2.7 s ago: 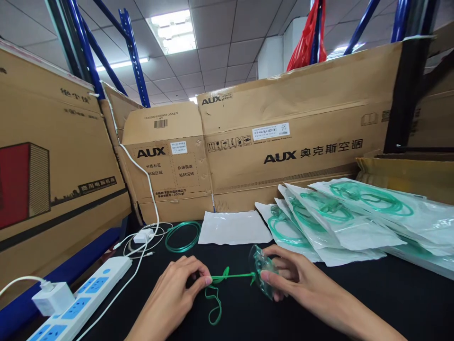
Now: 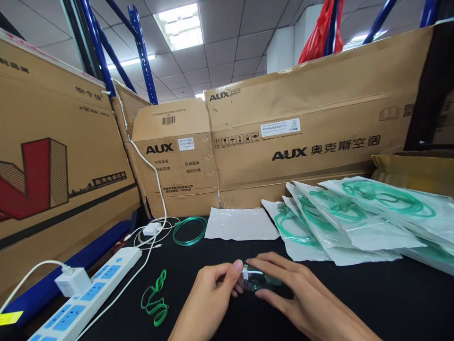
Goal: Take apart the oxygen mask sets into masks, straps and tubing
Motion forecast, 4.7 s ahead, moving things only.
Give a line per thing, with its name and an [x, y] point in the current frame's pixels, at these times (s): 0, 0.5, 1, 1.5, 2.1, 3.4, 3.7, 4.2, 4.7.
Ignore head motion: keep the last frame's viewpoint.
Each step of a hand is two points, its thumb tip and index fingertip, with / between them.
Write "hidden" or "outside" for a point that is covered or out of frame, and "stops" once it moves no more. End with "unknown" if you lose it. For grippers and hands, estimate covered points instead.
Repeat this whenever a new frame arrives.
clear green oxygen mask: [257, 278] [253, 266] [258, 277] [263, 269] [263, 270] [268, 286] [266, 291] [264, 283] [265, 284]
metal nose clip: [245, 274] [244, 272] [248, 276] [253, 265] [250, 264] [256, 272] [255, 283] [247, 280] [248, 284]
left hand: [244, 261]/[249, 291] [244, 266]/[252, 260] [249, 274]/[252, 268] [250, 267]/[251, 271] [249, 268]/[255, 277] [256, 279]/[255, 275] [260, 293]/[263, 268] [254, 290]/[256, 268] [254, 294]/[257, 271]
right hand: [263, 291]/[248, 262] [251, 265]/[244, 242] [247, 272]/[237, 255] [252, 261]/[245, 245] [250, 264]/[241, 246] [255, 268]/[246, 275] [255, 265]/[262, 272] [264, 294]/[255, 272] [265, 293]/[254, 277]

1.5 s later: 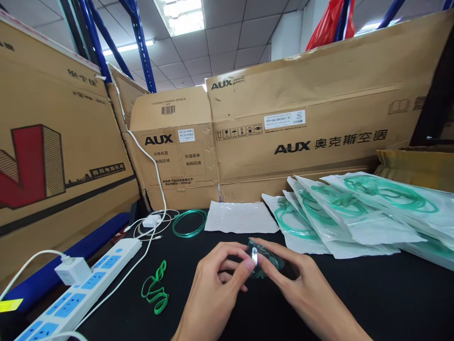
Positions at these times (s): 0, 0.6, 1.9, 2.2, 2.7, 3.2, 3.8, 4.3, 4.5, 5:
clear green oxygen mask: [264, 261] [263, 262] [273, 277] [273, 281] [269, 273] [271, 276] [269, 281] [251, 282] [246, 283] [211, 251]
metal nose clip: [254, 257] [251, 256] [257, 264] [257, 274] [248, 271] [249, 275] [218, 290] [215, 289] [221, 294] [217, 292]
left hand: [251, 259]/[252, 263] [250, 260]/[255, 268] [257, 271]/[256, 267] [261, 284]/[264, 260] [254, 281]/[256, 260] [254, 285]/[258, 263] [221, 301]/[225, 287] [212, 280]/[214, 278] [214, 296]/[218, 292] [206, 289]/[212, 291]
right hand: [253, 253]/[246, 238] [251, 257]/[242, 239] [256, 260]/[247, 267] [256, 257]/[262, 264] [264, 285]/[256, 264] [265, 284]/[254, 269] [268, 290]/[256, 263] [263, 281]/[252, 263] [260, 280]/[250, 261] [221, 248]/[216, 239]

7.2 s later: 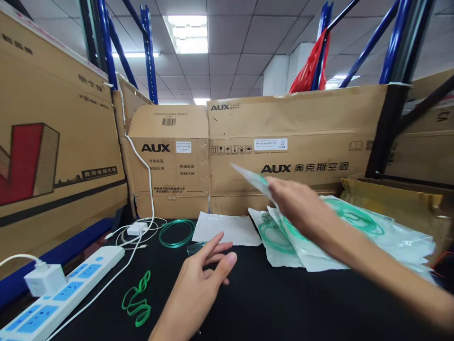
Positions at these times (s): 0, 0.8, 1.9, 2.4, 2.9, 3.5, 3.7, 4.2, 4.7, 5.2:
white and clear plastic pouch: [257, 182] [220, 227] [221, 216] [229, 227] stops
clear green oxygen mask: hidden [215, 214] hidden hidden [253, 280] [245, 281] [242, 293] [239, 292] [251, 305] [253, 313]
green elastic strap: hidden [220, 212] hidden hidden [263, 281] [252, 282] [245, 297] [243, 297] [257, 308] [256, 319]
coiled green tubing: hidden [218, 223] hidden hidden [271, 301] [248, 296] [256, 307] [258, 299] [263, 307] [268, 314]
left hand: [231, 248]/[225, 231] [196, 222]/[196, 222] [197, 205]/[196, 209] [222, 230]/[221, 221] [243, 236]/[239, 227] [256, 303]/[251, 262] [253, 276]/[249, 275] [253, 275]/[249, 294] [259, 290]/[251, 300] [255, 293]/[259, 311]
right hand: [279, 197]/[266, 192] [261, 234]/[260, 242] unknown

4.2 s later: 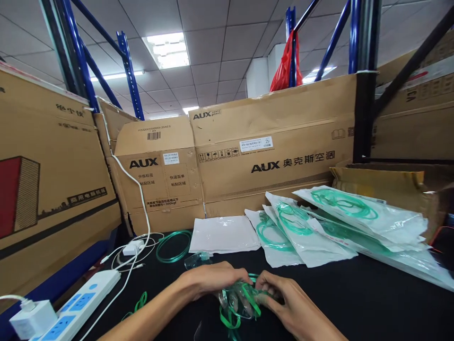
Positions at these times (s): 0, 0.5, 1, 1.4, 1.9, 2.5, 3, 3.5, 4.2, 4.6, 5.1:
clear green oxygen mask: [238, 300] [250, 313] [254, 322] [254, 324] [256, 329] [239, 309] [234, 286] [237, 318] [235, 323] [234, 329] [236, 304]
green elastic strap: [243, 305] [256, 315] [257, 328] [257, 329] [258, 339] [246, 316] [250, 308] [247, 317] [224, 290] [217, 282] [228, 279]
coiled green tubing: [255, 305] [261, 316] [267, 324] [267, 323] [269, 329] [264, 319] [255, 277] [245, 234] [171, 244] stops
left hand: [250, 280]/[248, 301] [257, 296]/[250, 308] [254, 299]/[260, 318] [256, 300]/[251, 325] [260, 305]/[259, 325] [239, 281]/[245, 291] [233, 264]/[240, 274] [241, 282]/[241, 286] [230, 324]/[228, 301] outside/[229, 312] [198, 310]/[193, 319]
right hand: [257, 292]/[259, 297] [264, 302]/[276, 315] [265, 302]/[275, 319] [265, 316]/[259, 302] [270, 313]/[260, 311] [280, 320]/[265, 284] unknown

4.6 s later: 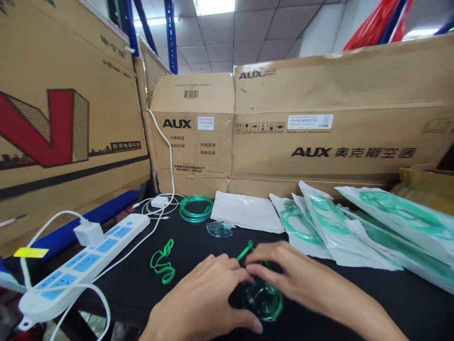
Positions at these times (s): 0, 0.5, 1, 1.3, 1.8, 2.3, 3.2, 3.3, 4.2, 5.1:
metal nose clip: hidden [220, 289] [199, 276] [199, 275] [200, 274] stops
clear green oxygen mask: [261, 296] [263, 276] [267, 259] [269, 247] [273, 260] [278, 275] [289, 288] [290, 288] hidden [320, 285]
green elastic strap: [246, 252] [258, 252] [253, 262] [265, 263] [265, 271] [258, 271] [260, 253] [260, 253] [258, 251] [265, 273]
left hand: [258, 330]/[254, 280] [223, 269]/[217, 274] [203, 260]/[205, 264] [256, 262]/[255, 255] [258, 267]/[256, 278] [268, 295]/[274, 282] [253, 273]/[263, 262] [257, 274]/[266, 261] [268, 277]/[276, 289] [222, 282]/[271, 271]
right hand: [252, 266]/[244, 260] [263, 279]/[257, 257] [266, 256]/[258, 243] [267, 247]/[262, 244] [264, 254]/[255, 237] [271, 267]/[262, 249] [286, 275]/[274, 256] [286, 275]/[274, 256] unknown

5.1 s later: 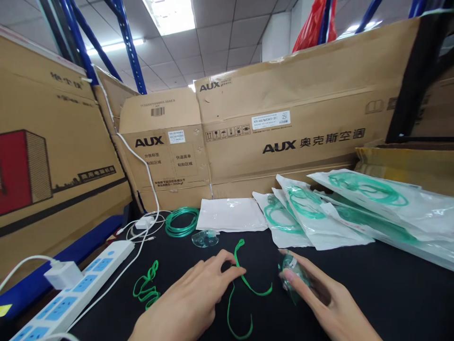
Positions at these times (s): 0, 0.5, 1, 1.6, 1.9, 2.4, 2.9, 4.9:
clear green oxygen mask: [293, 276] [291, 275] [290, 274] [281, 274] [275, 275] [277, 277] [264, 285] [264, 283]
green elastic strap: [241, 277] [253, 288] [203, 250] [145, 325] [141, 318] [139, 286] [151, 291] [151, 291]
left hand: [202, 295]/[247, 273] [237, 275]/[250, 282] [198, 231]/[204, 235] [177, 284]/[188, 272] outside/[163, 294] [161, 293]/[170, 265] [249, 268]/[252, 285] [258, 277]/[255, 278]

